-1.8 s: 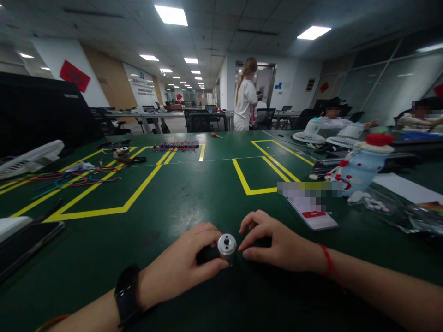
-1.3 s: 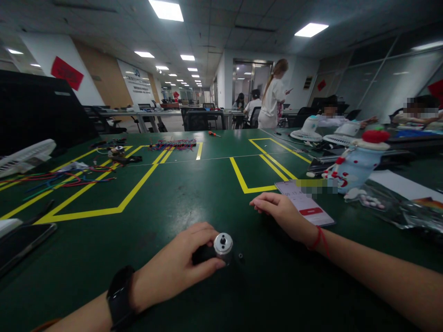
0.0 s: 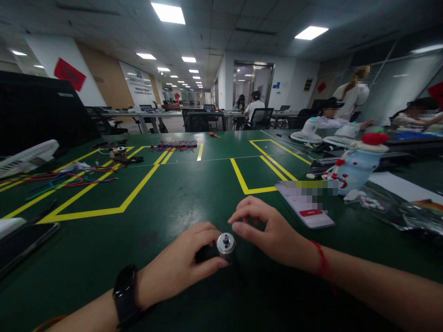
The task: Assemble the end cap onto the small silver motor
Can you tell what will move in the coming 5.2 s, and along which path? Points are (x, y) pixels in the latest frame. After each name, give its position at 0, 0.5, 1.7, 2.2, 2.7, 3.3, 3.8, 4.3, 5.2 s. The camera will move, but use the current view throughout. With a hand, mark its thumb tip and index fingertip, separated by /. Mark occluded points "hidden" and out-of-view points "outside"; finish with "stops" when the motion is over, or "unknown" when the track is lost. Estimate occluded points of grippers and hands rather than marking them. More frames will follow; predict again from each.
small dark metal end cap: (226, 241) (226, 241) (226, 241) (235, 244) (231, 243) (226, 241) (224, 236) (241, 253) (232, 234)
right hand: (237, 225)/(233, 224) (248, 207)/(245, 214) (250, 208)/(248, 212) (238, 249)/(235, 244) (225, 244)/(219, 242) (250, 203)/(244, 210) (231, 237)/(227, 232) (247, 246)/(238, 234) (234, 241)/(230, 234)

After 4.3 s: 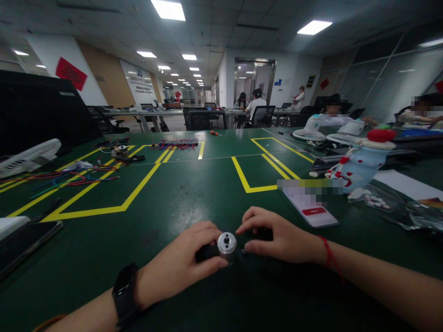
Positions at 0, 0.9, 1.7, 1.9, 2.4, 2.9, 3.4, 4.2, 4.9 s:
small dark metal end cap: (244, 252) (233, 233) (228, 240) (228, 240) (227, 239) (245, 253) (248, 255) (239, 227) (226, 237)
right hand: (249, 245)/(240, 233) (236, 240)/(232, 233) (249, 208)/(247, 211) (247, 215)/(245, 217) (233, 241)/(227, 235) (252, 254)/(248, 250) (255, 220)/(252, 221) (239, 237)/(238, 232) (229, 242)/(225, 238)

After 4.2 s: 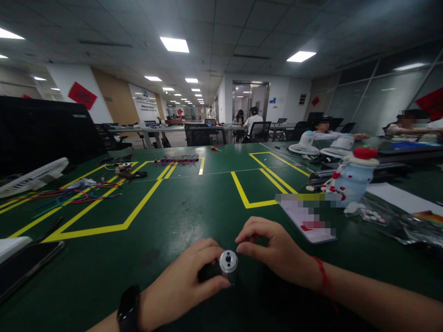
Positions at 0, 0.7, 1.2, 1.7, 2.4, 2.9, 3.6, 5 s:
small dark metal end cap: (237, 245) (225, 255) (227, 258) (229, 260) (227, 255) (245, 267) (243, 275) (228, 259)
right hand: (238, 255)/(237, 249) (228, 260)/(225, 256) (231, 264)/(220, 262) (244, 233)/(244, 237) (231, 259)/(229, 257) (251, 274)/(247, 268) (248, 281)/(245, 267) (234, 261)/(226, 258)

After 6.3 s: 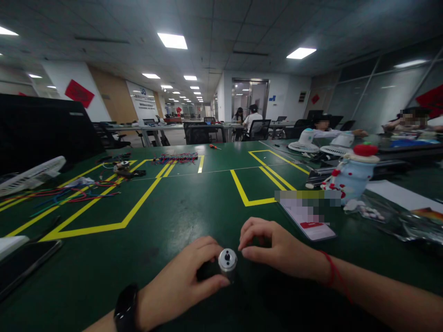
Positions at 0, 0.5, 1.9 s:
small dark metal end cap: (241, 251) (248, 265) (248, 265)
right hand: (244, 256)/(242, 253) (252, 247)/(245, 245) (247, 225)/(245, 230)

